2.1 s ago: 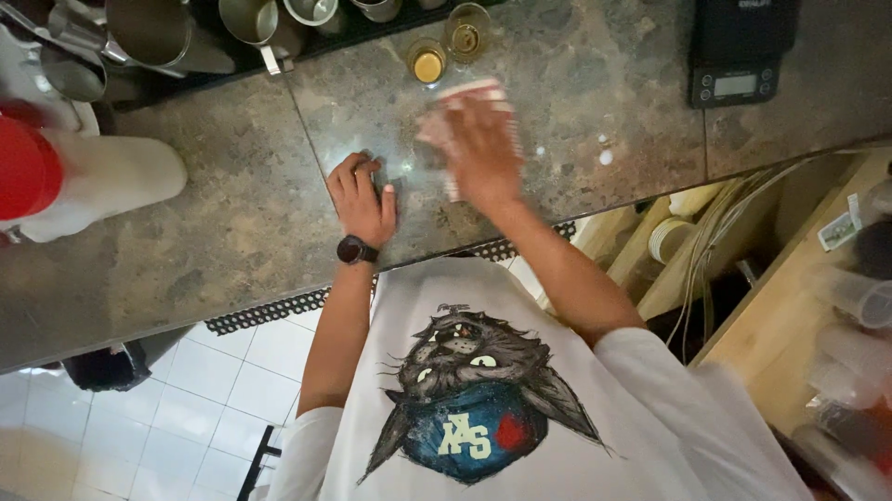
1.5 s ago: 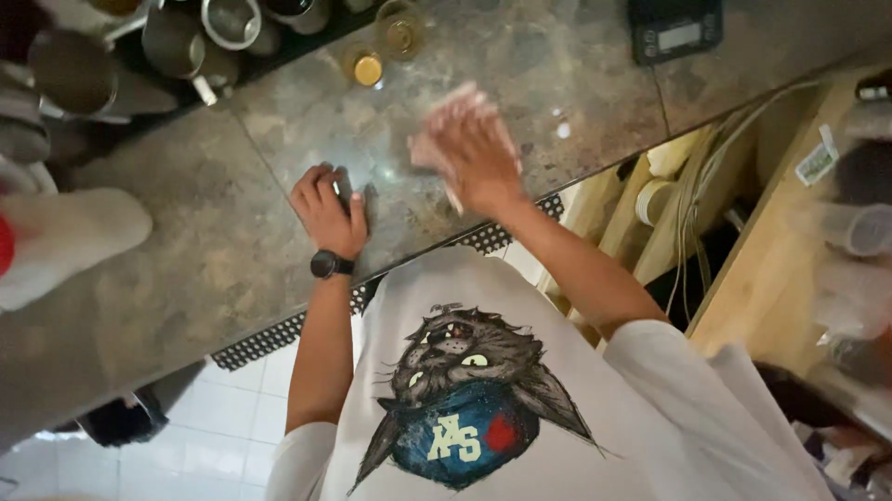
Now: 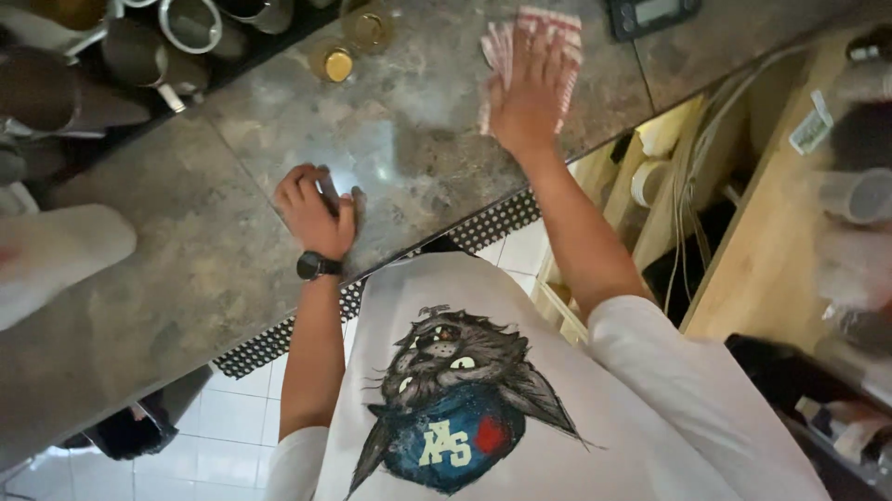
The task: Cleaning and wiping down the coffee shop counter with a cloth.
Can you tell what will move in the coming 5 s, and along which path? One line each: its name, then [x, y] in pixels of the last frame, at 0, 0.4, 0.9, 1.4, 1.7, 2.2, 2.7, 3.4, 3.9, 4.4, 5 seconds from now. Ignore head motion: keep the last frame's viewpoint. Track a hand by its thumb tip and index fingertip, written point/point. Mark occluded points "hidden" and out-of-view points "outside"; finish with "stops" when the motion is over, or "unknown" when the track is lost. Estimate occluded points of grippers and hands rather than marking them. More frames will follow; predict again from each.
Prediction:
red and white checkered cloth: [532, 63] [444, 160] [504, 112] [358, 113] [326, 115] [367, 168] [460, 126] [474, 92] [469, 57] [433, 20] [407, 26]
shot glass of espresso: [334, 63] [334, 63] [306, 89] [262, 166] [270, 168] [302, 173] [305, 110] [319, 59] stops
small clear glass cup with handle: [368, 25] [368, 25] [368, 25] [368, 25] [368, 25] [368, 25] [368, 25] [368, 25] [377, 25] [373, 100] [342, 86]
left hand: [349, 195]/[328, 172] [351, 126]/[296, 91] [342, 100]/[295, 71] [291, 160]/[247, 140] [307, 167]/[256, 144] [338, 179]/[297, 150] [337, 118]/[297, 85] [370, 106]/[332, 78] [393, 52]/outside [396, 121]/[341, 81] [372, 102]/[281, 57]
right hand: [494, 74]/[519, 32] [426, 190]/[415, 153] [469, 133]/[482, 88] [353, 150]/[326, 120] [315, 105]/[308, 94] [355, 139]/[348, 144] [459, 126]/[463, 96] [441, 137]/[441, 91] [442, 93]/[441, 49] [419, 66]/[398, 25] [389, 58]/[375, 8]

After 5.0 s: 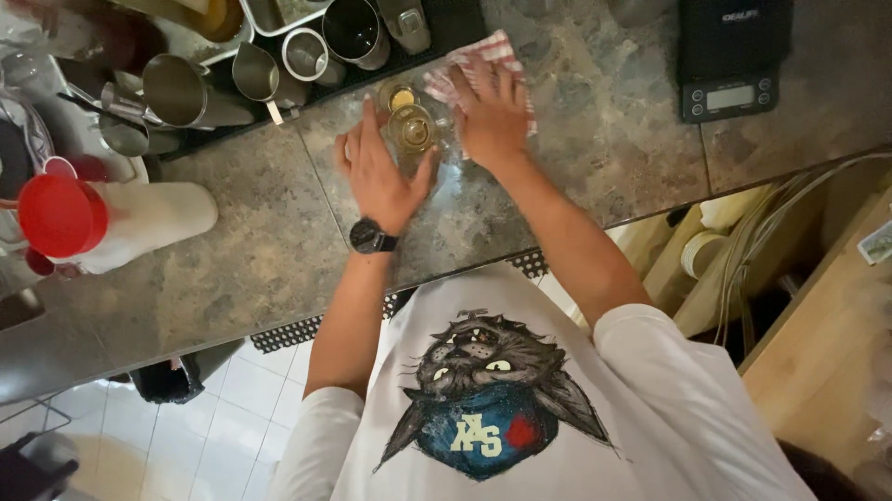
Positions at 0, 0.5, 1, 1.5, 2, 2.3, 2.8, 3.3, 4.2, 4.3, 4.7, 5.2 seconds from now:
red and white checkered cloth: [481, 81] [594, 146] [597, 159] [591, 170] [591, 170] [591, 170] [591, 170] [591, 170] [591, 170] [591, 170] [570, 146] [398, 125]
shot glass of espresso: [399, 99] [399, 99] [399, 99] [401, 104] [429, 103] [493, 74] [520, 41] stops
small clear glass cup with handle: [413, 131] [473, 77] [469, 82] [473, 82] [535, 56] [569, 38] stops
black digital scale: [733, 56] [733, 56] [733, 56] [733, 56] [733, 56] [733, 56] [733, 56] [723, 45] [726, 77] [722, 105] stops
left hand: [436, 147]/[368, 101] [481, 97]/[447, 37] [481, 101]/[448, 47] [428, 132]/[367, 90] [441, 119]/[403, 81] [501, 94]/[481, 40] [525, 90]/[490, 34] [397, 204]/[359, 173] [389, 207]/[349, 184] [388, 209]/[351, 186] [355, 235]/[321, 213] [333, 232]/[308, 215]
right hand: [460, 106]/[456, 64] [562, 159]/[580, 121] [560, 168]/[584, 132] [498, 102]/[498, 82] [565, 71]/[564, 62] [597, 55]/[599, 43] [630, 147]/[657, 119] [674, 81]/[801, 20] [649, 111]/[774, 70] [607, 145]/[653, 103] [522, 161]/[549, 122] [388, 166]/[373, 136]

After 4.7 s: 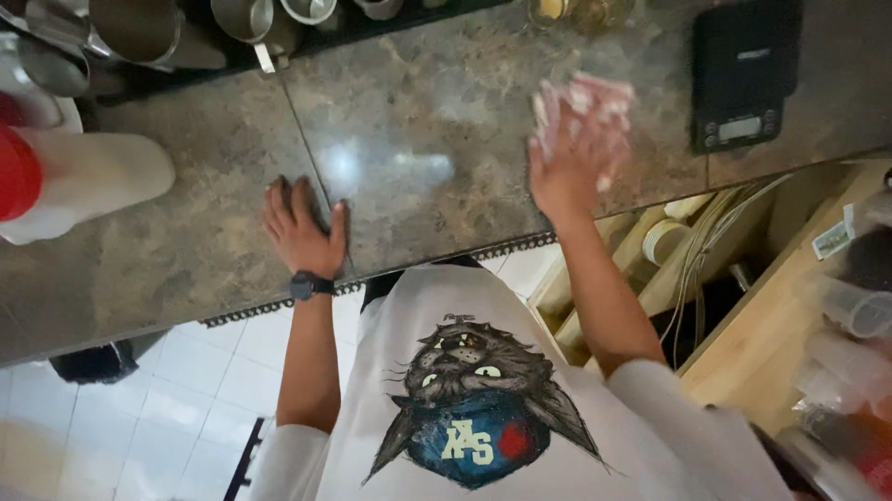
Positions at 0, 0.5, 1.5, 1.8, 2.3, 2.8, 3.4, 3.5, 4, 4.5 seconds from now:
red and white checkered cloth: [583, 125] [401, 83] [430, 186] [371, 160] [563, 184] [427, 217] [469, 189] [462, 199] [642, 108] [593, 158]
left hand: [344, 204]/[303, 176] [319, 200]/[290, 178] [331, 215]/[289, 184] [316, 234]/[287, 194] [325, 248]/[302, 214] [323, 245]/[303, 213] [323, 242]/[306, 212] [323, 243]/[303, 212] [325, 232]/[307, 208] [400, 182]/[366, 152]
right hand: [532, 136]/[564, 97] [387, 128]/[371, 92] [430, 222]/[407, 186] [341, 186]/[343, 145] [527, 194]/[557, 168] [396, 239]/[385, 218] [435, 214]/[445, 178] [429, 225]/[439, 193] [610, 113]/[644, 80] [565, 181]/[579, 142]

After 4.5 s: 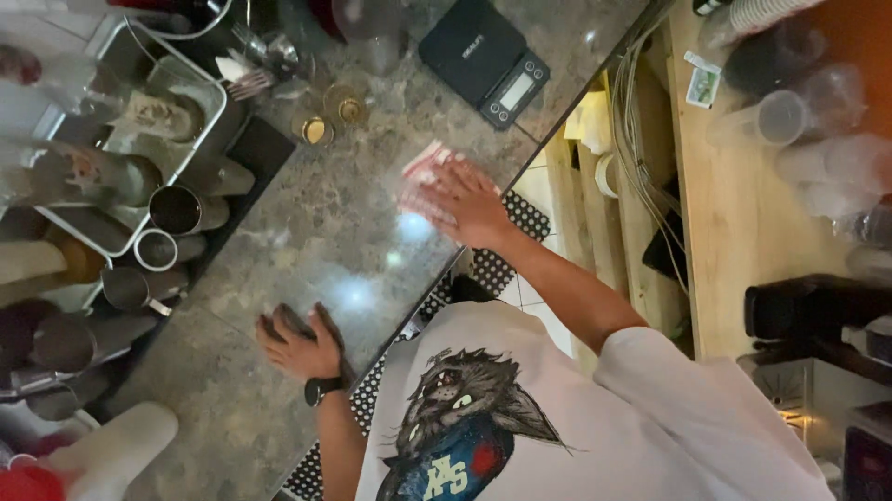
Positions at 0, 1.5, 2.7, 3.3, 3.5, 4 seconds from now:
red and white checkered cloth: [443, 186] [433, 163] [578, 36] outside [580, 30] [580, 57]
black digital scale: [484, 63] [456, 74] [467, 78] stops
left hand: [313, 311]/[277, 307] [309, 312]/[278, 309] [443, 228]/[421, 201] [450, 212]/[425, 189] stops
right hand: [432, 219]/[422, 185] [457, 127]/[492, 35] [566, 33]/outside outside [562, 47]/[566, 4] [568, 70]/[575, 36]

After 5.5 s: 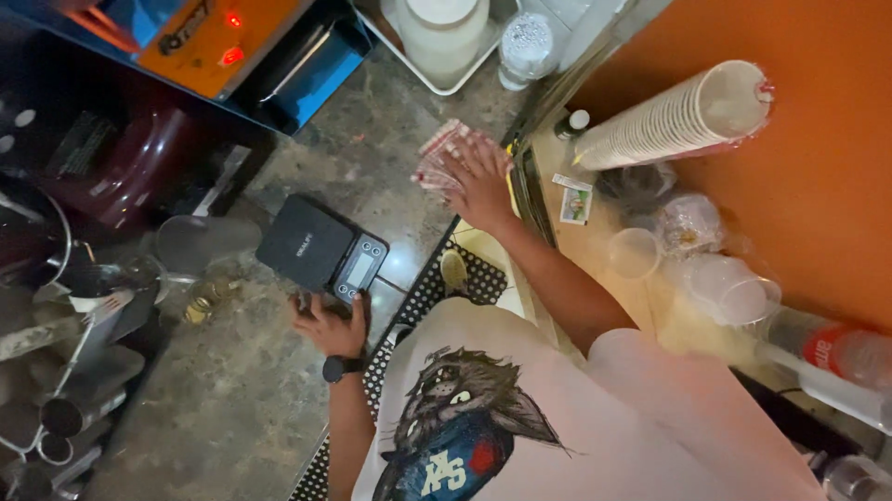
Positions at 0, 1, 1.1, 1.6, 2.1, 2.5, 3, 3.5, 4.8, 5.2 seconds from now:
red and white checkered cloth: [457, 160] [386, 141] [386, 170] [421, 127] [409, 272] [319, 353] [284, 403] [259, 410] [382, 322] [404, 324]
left hand: [360, 293]/[320, 292] [369, 290]/[323, 283] [372, 288]/[323, 282] [368, 288]/[318, 276] [296, 387]/[261, 381] outside outside outside outside outside
right hand: [448, 195]/[441, 153] [365, 175]/[354, 135] [374, 211]/[350, 177] [395, 165]/[383, 127] [389, 321]/[386, 283] [311, 395]/[277, 393] [297, 445]/[259, 452] [251, 464]/[228, 446] [364, 357]/[359, 336] [390, 340]/[417, 315]

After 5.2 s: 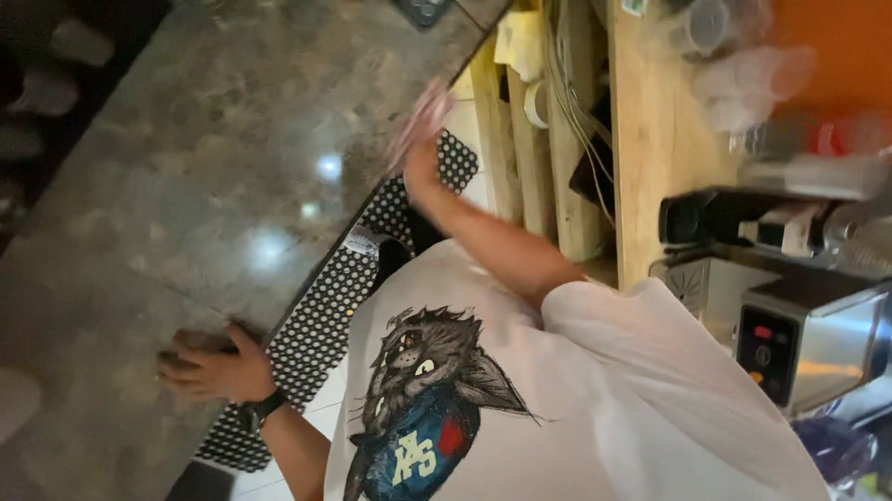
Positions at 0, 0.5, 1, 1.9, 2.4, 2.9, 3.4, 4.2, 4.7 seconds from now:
red and white checkered cloth: [422, 122] [354, 12] [351, 13] [431, 85] [367, 132] [323, 168] [318, 203] [347, 93] [286, 175]
left hand: [228, 320]/[177, 338] [309, 265]/[265, 254] [312, 241]/[267, 234] [321, 169]/[293, 157] [296, 304]/[263, 286] [283, 323]/[257, 303] [285, 316]/[256, 297] [306, 249]/[278, 232] [316, 196]/[296, 159]
right hand: [420, 119]/[449, 99] outside outside [435, 73]/[415, 78] [361, 122]/[339, 104] [361, 193]/[285, 177] [278, 231]/[285, 236] [337, 133]/[306, 99] [370, 170]/[360, 127]

